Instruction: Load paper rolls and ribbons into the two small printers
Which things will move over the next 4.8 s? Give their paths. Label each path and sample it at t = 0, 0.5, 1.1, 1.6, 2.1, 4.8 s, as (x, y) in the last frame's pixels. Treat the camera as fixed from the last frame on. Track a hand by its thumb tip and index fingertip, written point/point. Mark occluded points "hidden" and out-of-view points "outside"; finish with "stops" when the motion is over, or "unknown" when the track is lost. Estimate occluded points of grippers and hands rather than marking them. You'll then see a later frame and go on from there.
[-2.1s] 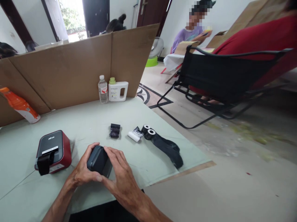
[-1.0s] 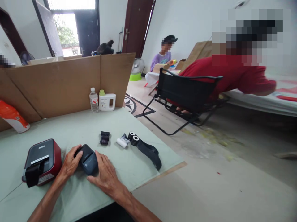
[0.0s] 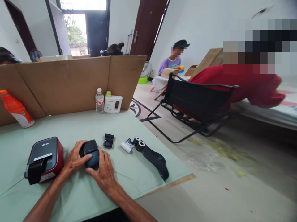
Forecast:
left hand: (90, 155)/(88, 142) (88, 155)/(84, 142) (89, 158)/(85, 142) (89, 156)/(87, 143) (88, 154)/(88, 144) (86, 149)/(86, 140)
right hand: (89, 168)/(98, 148) (91, 169)/(97, 147) (91, 169)/(97, 147) (94, 168)/(98, 149) (96, 156)/(96, 146) (93, 144)/(94, 141)

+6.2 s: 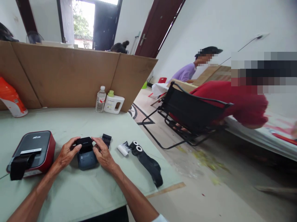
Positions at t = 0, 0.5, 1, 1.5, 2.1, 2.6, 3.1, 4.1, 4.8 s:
left hand: (81, 144)/(82, 138) (81, 143)/(82, 139) (78, 143)/(82, 138) (79, 136)/(81, 137) (79, 135)/(81, 138) (80, 134)/(80, 138) (80, 135)/(80, 138) (81, 137)/(81, 136) (81, 138)/(81, 137)

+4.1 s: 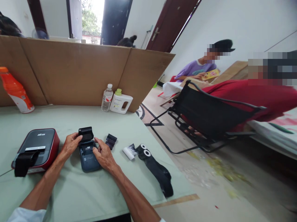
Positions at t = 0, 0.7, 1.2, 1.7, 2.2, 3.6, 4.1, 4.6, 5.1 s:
left hand: (85, 136)/(85, 135) (84, 137)/(85, 135) (83, 135)/(84, 136) (83, 134)/(84, 135) (83, 135)/(84, 136) (82, 134)/(81, 137) (85, 137)/(85, 136) (84, 146)/(87, 140) (82, 150)/(86, 141)
right hand: (94, 148)/(92, 138) (94, 148)/(93, 140) (94, 148)/(93, 140) (94, 148)/(93, 140) (94, 148)/(92, 140) (94, 148)/(93, 140) (94, 148)/(93, 140) (94, 148)/(96, 138) (85, 153)/(95, 137)

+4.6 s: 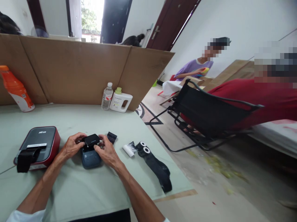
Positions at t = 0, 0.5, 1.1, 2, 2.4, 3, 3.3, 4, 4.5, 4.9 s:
small dark blue printer with black lid: (91, 152) (90, 151) (88, 155) (95, 165) (96, 167) (95, 169) (94, 169) (93, 168) (92, 169) (88, 169)
left hand: (85, 144)/(88, 138) (83, 147)/(87, 139) (84, 151)/(82, 139) (90, 187)/(92, 148) (94, 188)/(98, 153) (91, 184)/(94, 152) (87, 184)/(91, 152) (86, 184)/(90, 153) (84, 182)/(88, 152) (81, 181)/(87, 152)
right hand: (95, 145)/(97, 135) (86, 150)/(95, 135) (83, 163)/(93, 138) (94, 181)/(103, 153) (96, 183)/(103, 154) (98, 186)/(105, 155) (98, 186)/(104, 155) (98, 181)/(102, 152) (97, 182)/(99, 155) (94, 183)/(95, 155)

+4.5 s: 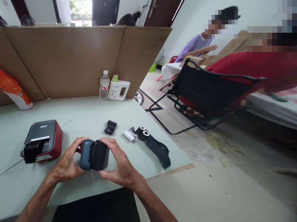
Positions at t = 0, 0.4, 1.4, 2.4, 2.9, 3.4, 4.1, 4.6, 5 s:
small dark blue printer with black lid: (94, 155) (91, 155) (81, 163) (84, 156) (85, 155) (85, 153) (87, 153) stops
left hand: (88, 167)/(89, 141) (85, 167)/(88, 141) (76, 180)/(79, 141) (77, 171)/(80, 140) (82, 174)/(81, 140) (86, 168)/(84, 140) stops
right hand: (100, 166)/(99, 141) (97, 167)/(95, 142) (91, 173)/(85, 148) (89, 167)/(90, 142) (90, 167)/(89, 141) (91, 164)/(90, 139) (95, 162)/(90, 139) stops

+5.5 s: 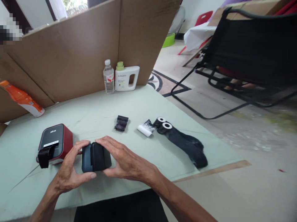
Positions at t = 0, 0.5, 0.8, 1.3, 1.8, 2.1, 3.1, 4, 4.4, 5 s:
right hand: (104, 168)/(92, 144) (104, 168)/(91, 144) (105, 167)/(91, 144) (106, 168)/(92, 145) (104, 170)/(93, 144) (103, 172)/(92, 145) (100, 174)/(91, 144) (101, 170)/(90, 144) stops

